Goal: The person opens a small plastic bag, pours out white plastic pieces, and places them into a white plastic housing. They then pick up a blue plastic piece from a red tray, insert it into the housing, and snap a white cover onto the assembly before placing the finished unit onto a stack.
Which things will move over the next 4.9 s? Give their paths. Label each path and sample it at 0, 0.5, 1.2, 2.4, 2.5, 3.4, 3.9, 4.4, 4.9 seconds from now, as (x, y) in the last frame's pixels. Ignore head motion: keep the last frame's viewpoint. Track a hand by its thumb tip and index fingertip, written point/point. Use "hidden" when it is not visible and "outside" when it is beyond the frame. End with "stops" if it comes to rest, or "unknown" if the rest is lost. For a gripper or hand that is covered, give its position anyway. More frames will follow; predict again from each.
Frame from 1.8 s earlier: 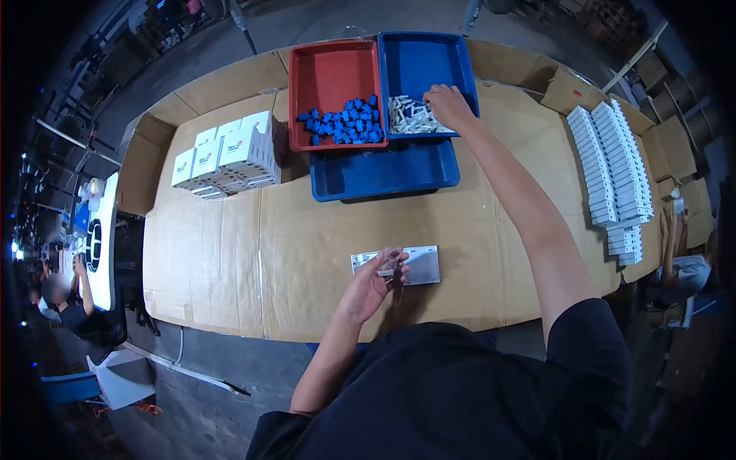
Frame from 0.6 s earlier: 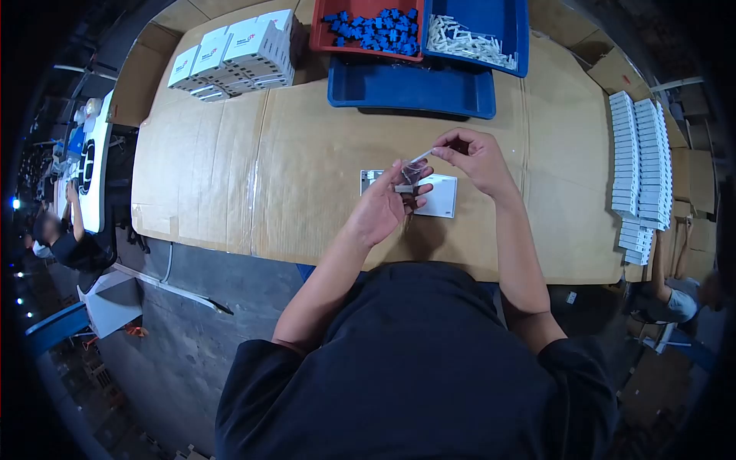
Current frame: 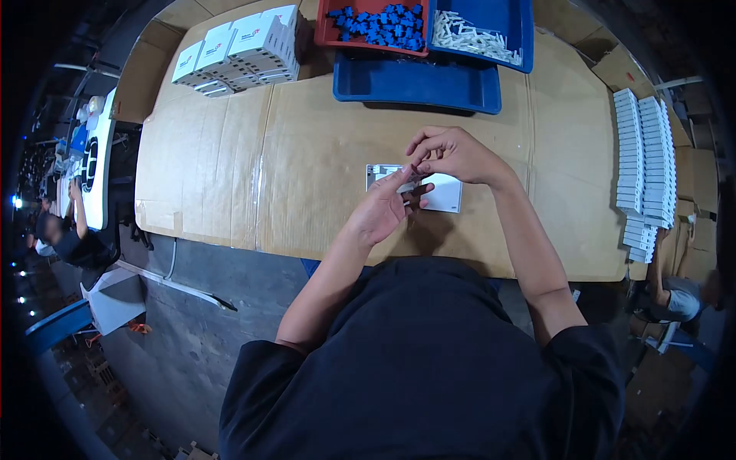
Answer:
small clear plastic bag: (412, 181) (415, 175) (425, 150) (416, 159) (416, 160) (415, 164) (415, 165) (411, 161) (418, 167)
left hand: (400, 164)/(421, 167) (414, 170)/(432, 174) (413, 156)/(417, 154) (403, 154)/(402, 151) (402, 154)/(401, 151) (406, 158)/(405, 154) (407, 158)/(407, 155) (395, 147)/(405, 149) (400, 162)/(403, 160)
right hand: (421, 169)/(414, 167) (430, 166)/(426, 163) (438, 149)/(434, 143) (428, 148)/(423, 145) (429, 148)/(424, 145) (418, 156)/(417, 154) (419, 157)/(418, 155) (425, 153)/(417, 150) (439, 172)/(430, 155)

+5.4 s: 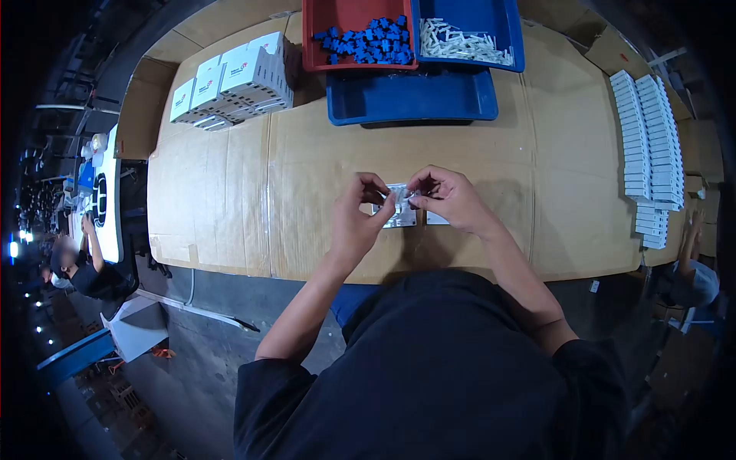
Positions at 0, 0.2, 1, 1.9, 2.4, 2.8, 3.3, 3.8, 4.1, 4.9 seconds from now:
small clear plastic bag: (399, 198) (399, 195) (398, 190) (395, 209) (392, 213) stops
small blue plastic piece: hidden hidden hidden hidden hidden hidden hidden hidden (378, 12) (407, 135)
left hand: (390, 193)/(386, 186) (389, 191)/(386, 179) (390, 198)/(386, 184) (381, 218)/(384, 207) (381, 228)/(383, 210) (376, 236)/(381, 215) (394, 234)/(370, 184) stops
right hand: (414, 205)/(410, 189) (414, 202)/(412, 186) (412, 195)/(404, 177) (410, 211)/(410, 207) (407, 218)/(407, 213) (406, 222)/(406, 218) (399, 80)/(393, 74) (373, 35)/(369, 26) (379, 25)/(379, 18) (424, 139)/(410, 125)

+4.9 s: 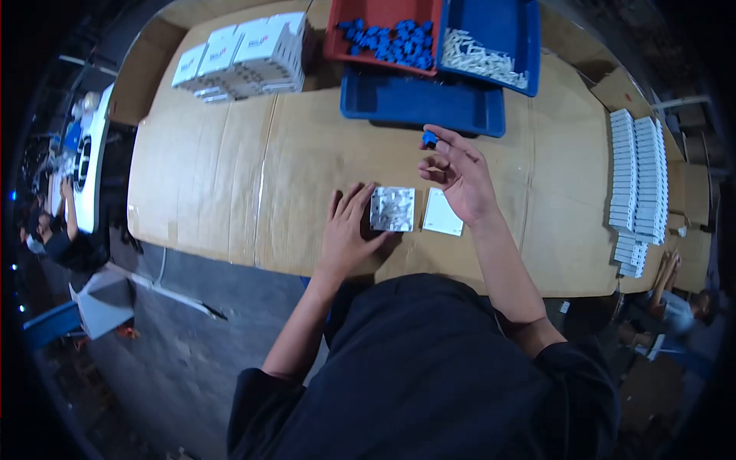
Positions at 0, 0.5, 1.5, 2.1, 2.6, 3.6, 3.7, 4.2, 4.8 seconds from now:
small clear plastic bag: (392, 215) (392, 215) (392, 215) (392, 215) (392, 215) (374, 201) (384, 203) (406, 198) (405, 200)
white square plastic housing: (392, 208) (392, 208) (392, 208) (392, 208) (392, 208) (375, 207) (385, 209) (406, 203) (407, 204)
white square plastic cover: (442, 214) (442, 214) (442, 214) (442, 214) (438, 208) (455, 185) (458, 171) (436, 172) (415, 185)
small blue plastic piece: (429, 139) (397, 180) (375, 193) (376, 191) (368, 186) (399, 215) (408, 220) (430, 216) (431, 215)
left hand: (388, 232)/(372, 186) (386, 231)/(370, 185) (386, 230)/(368, 183) (387, 230)/(369, 183) (388, 228)/(352, 183) (340, 191)/(381, 175) (351, 190)/(398, 177) (372, 179)/(420, 179) (374, 177)/(418, 177)
right hand: (444, 146)/(430, 130) (396, 194)/(394, 168) (383, 202)/(380, 188) (385, 204)/(381, 192) (438, 232)/(439, 204) (447, 204)/(455, 167) (456, 196)/(454, 161) (446, 167)/(417, 149) (419, 193)/(400, 173)

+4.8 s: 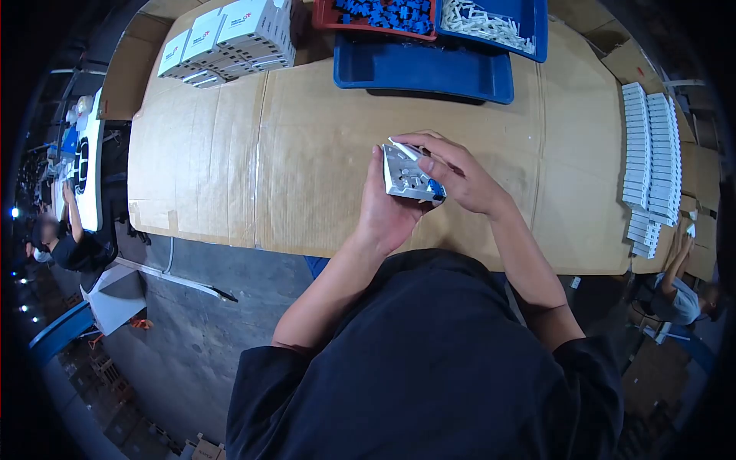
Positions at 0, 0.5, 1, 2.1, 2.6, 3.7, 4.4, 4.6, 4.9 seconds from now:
white square plastic housing: (411, 176) (416, 181) (424, 187) (422, 194) (418, 186) (460, 162) (447, 178) stops
white square plastic cover: (412, 154) (408, 157) (415, 160) (418, 173) (430, 182) (454, 188) (452, 189) stops
small blue plastic piece: (436, 187) (439, 192) (445, 200) hidden hidden hidden (418, 182) stops
left hand: (372, 148)/(420, 146) (386, 151)/(426, 151) (395, 157)/(436, 159) (390, 160)/(428, 162) (389, 149)/(427, 151) (430, 188)/(419, 145) (444, 199)/(438, 165) stops
right hand: (420, 163)/(398, 143) (418, 166)/(398, 149) (422, 165)/(409, 159) (429, 188)/(411, 157) (431, 186)/(415, 148) (455, 171)/(456, 138) (458, 204)/(455, 168) stops

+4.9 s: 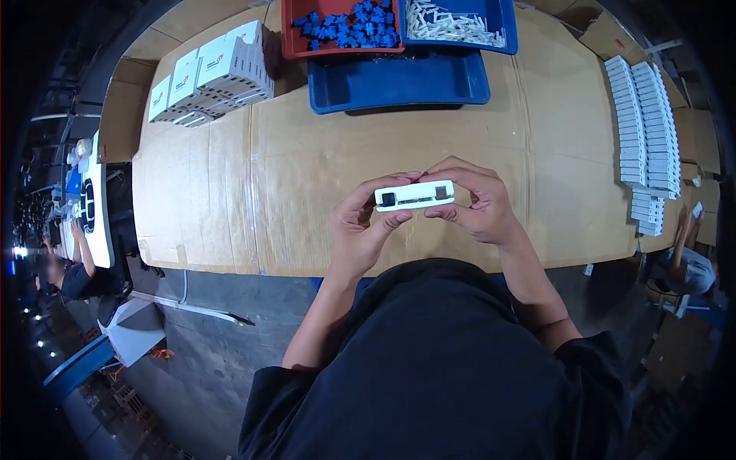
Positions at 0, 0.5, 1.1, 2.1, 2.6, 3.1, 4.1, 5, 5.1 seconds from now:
white square plastic housing: (414, 193) (412, 184) (405, 195) (400, 197) (401, 196) (400, 198) (408, 188) (425, 193) (426, 182)
white square plastic cover: (415, 205) (412, 202) (403, 206) (403, 209) (403, 208) (403, 210) (407, 205) (418, 191) (412, 177)
left hand: (413, 215)/(405, 180) (404, 213)/(393, 179) (404, 210)/(399, 186) (401, 217)/(389, 189) (401, 218)/(390, 188) (401, 219)/(388, 190) (405, 207)/(390, 176) (387, 190)/(417, 188) (392, 191)/(411, 182)
right hand: (427, 215)/(423, 185) (428, 203)/(422, 172) (410, 210)/(408, 183) (419, 216)/(417, 188) (419, 215)/(420, 189) (417, 213)/(419, 191) (423, 203)/(421, 177) (442, 186)/(430, 151) (440, 169)/(432, 136)

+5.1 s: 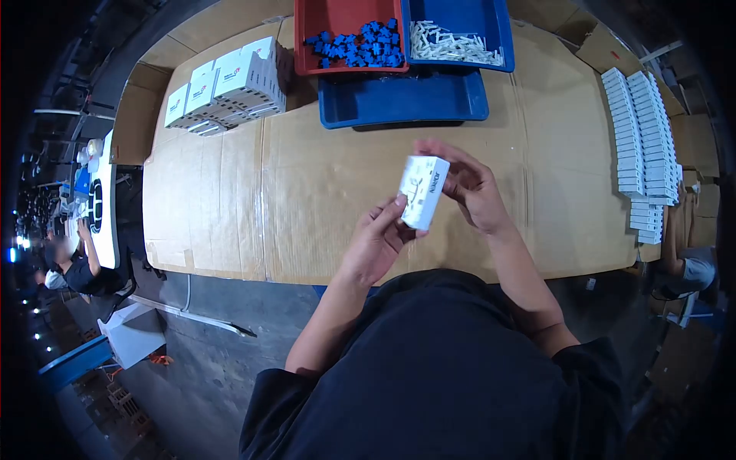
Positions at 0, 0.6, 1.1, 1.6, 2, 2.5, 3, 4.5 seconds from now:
white square plastic housing: (427, 192) (443, 168) (612, 203) (637, 202) hidden hidden hidden hidden
white square plastic cover: (414, 187) (437, 165) (609, 208) (635, 206) hidden hidden hidden hidden
closed white plastic box: hidden hidden hidden hidden hidden (201, 73) (201, 73) (356, 133)
left hand: (395, 199)/(413, 193) (421, 219)/(406, 191) (415, 219)/(424, 216) (419, 216)/(402, 235) (402, 214)/(403, 205) (325, 199)/(318, 193) (306, 205)/(295, 198) (306, 205)/(310, 199)
right hand: (439, 179)/(432, 149) (435, 202)/(458, 147) (598, 200)/(624, 209) (627, 195)/(645, 211) (614, 203)/(626, 203) (496, 107)/(498, 97) (206, 45)/(210, 41) (362, 138)/(362, 94)

